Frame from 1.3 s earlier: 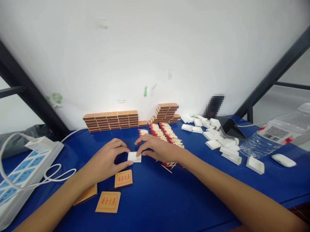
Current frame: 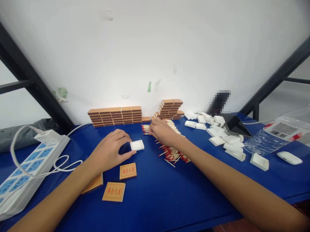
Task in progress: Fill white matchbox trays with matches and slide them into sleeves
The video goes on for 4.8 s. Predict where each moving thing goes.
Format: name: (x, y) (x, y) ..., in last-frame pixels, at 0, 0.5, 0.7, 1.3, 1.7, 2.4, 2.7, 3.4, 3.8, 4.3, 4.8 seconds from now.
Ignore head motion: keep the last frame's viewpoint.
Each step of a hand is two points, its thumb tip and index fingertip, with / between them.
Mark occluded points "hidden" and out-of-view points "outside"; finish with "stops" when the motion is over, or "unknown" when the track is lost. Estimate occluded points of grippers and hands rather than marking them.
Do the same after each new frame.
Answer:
red-tipped match: hidden hidden hidden (147, 136) (137, 146) hidden hidden hidden hidden hidden hidden
red-tipped match: hidden hidden hidden hidden hidden hidden hidden hidden hidden (148, 133) (143, 138)
right hand: (149, 131)/(151, 133) (139, 146)/(141, 146) (147, 132)/(147, 134) (148, 134)/(149, 135) (139, 143)/(141, 145) (150, 130)/(148, 130) (150, 131)/(148, 131) (139, 145)/(140, 146) (149, 129)/(148, 129) (150, 131)/(150, 132) (143, 137)/(145, 139)

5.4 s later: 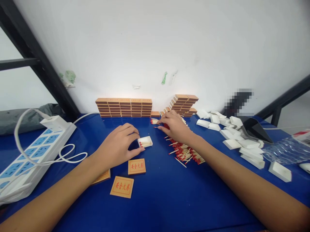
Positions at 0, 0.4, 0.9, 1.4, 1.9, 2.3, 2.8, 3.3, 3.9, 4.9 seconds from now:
red-tipped match: hidden hidden (157, 130) (144, 139) hidden hidden hidden hidden hidden hidden
right hand: (159, 125)/(156, 124) (159, 125)/(156, 124) (157, 128)/(159, 130) (147, 136)/(148, 138) (152, 128)/(153, 130) (158, 124)/(157, 126) (158, 124)/(159, 126) (147, 139)/(147, 142) (160, 124)/(160, 126) (157, 126)/(158, 127)

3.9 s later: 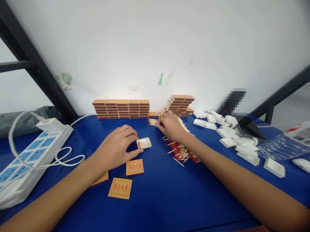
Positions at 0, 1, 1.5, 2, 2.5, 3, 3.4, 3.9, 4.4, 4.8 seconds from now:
red-tipped match: hidden (153, 128) (154, 128) (143, 141) hidden hidden hidden hidden hidden hidden
red-tipped match: hidden hidden hidden hidden hidden (153, 131) (143, 143) hidden hidden hidden
red-tipped match: hidden hidden hidden hidden hidden hidden hidden hidden (153, 130) (144, 142)
right hand: (158, 124)/(158, 127) (155, 126)/(156, 128) (158, 128)/(158, 127) (146, 139)/(147, 141) (155, 127)/(153, 126) (153, 128)/(155, 128) (144, 141)/(145, 142) (156, 124)/(155, 125) (157, 127)/(157, 130) (146, 142)/(147, 141)

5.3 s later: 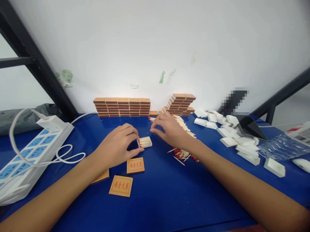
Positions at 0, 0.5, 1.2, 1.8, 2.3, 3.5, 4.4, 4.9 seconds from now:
red-tipped match: hidden (155, 126) (152, 132) (149, 135) (145, 141) hidden hidden hidden
right hand: (151, 129)/(152, 130) (157, 124)/(156, 124) (156, 129)/(158, 131) (150, 133)/(153, 133) (148, 137)/(148, 140) (154, 123)/(154, 125) stops

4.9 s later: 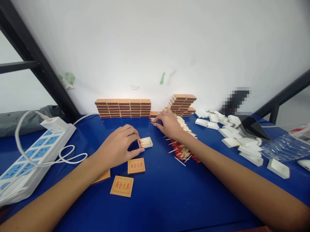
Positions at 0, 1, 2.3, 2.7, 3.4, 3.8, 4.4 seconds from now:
red-tipped match: hidden hidden hidden hidden (152, 125) (146, 138) (144, 142)
right hand: (155, 123)/(155, 124) (145, 138)/(145, 140) (147, 143)/(147, 142) (157, 122)/(156, 121) (155, 124)/(156, 126) (149, 136)/(151, 137) (147, 141)/(148, 142)

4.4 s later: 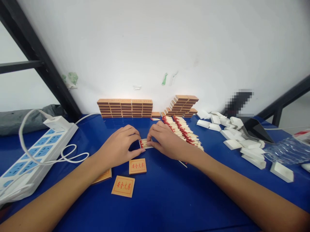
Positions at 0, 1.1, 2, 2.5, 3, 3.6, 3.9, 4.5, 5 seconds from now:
red-tipped match: hidden (154, 125) (154, 130) (154, 130) (145, 140) hidden hidden hidden hidden
red-tipped match: hidden hidden hidden hidden hidden (155, 128) (154, 130) (147, 140) hidden
right hand: (149, 141)/(149, 142) (159, 123)/(159, 126) (157, 128)/(158, 131) (156, 128)/(158, 130) (148, 139)/(149, 141) (158, 127)/(160, 129) (157, 129)/(159, 131) (150, 139)/(152, 140) (147, 140)/(149, 142)

